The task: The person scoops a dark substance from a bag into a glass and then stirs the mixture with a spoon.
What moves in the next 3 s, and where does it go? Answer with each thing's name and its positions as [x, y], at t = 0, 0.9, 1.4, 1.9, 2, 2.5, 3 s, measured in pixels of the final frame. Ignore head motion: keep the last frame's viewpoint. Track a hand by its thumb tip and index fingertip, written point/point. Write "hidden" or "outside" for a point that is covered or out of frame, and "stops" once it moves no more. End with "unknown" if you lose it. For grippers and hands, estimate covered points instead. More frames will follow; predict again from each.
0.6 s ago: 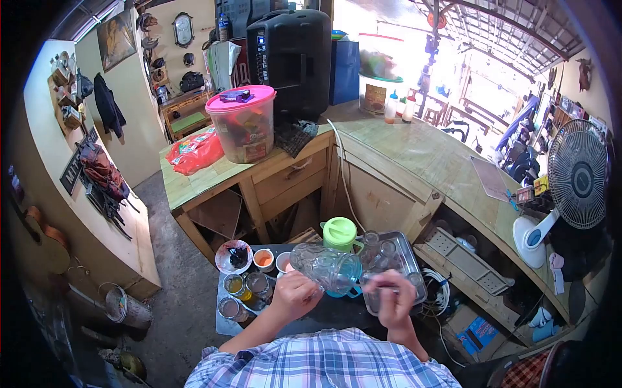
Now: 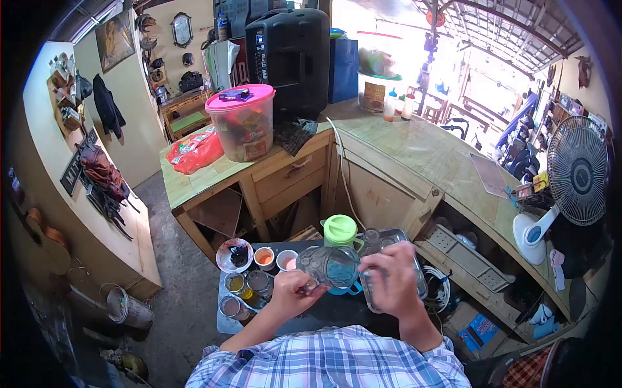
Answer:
clear glass mug: [328, 268] [339, 296] [338, 298] [325, 280] [321, 276] [320, 265] [322, 264]
metal spoon: [358, 269] [359, 275] [343, 276] [356, 276] [346, 275] [347, 279] [382, 281]
left hand: [325, 287]/[307, 291] [322, 313]/[295, 297] [323, 315]/[296, 300] [319, 302]/[296, 299] [318, 298]/[299, 298] [315, 289]/[305, 289] [315, 289]/[306, 288]
right hand: [365, 273]/[362, 263] [378, 272]/[373, 256] [359, 288]/[350, 274] [381, 275]/[378, 259] [362, 282]/[358, 272] [375, 278]/[370, 275] [405, 276]/[391, 272]

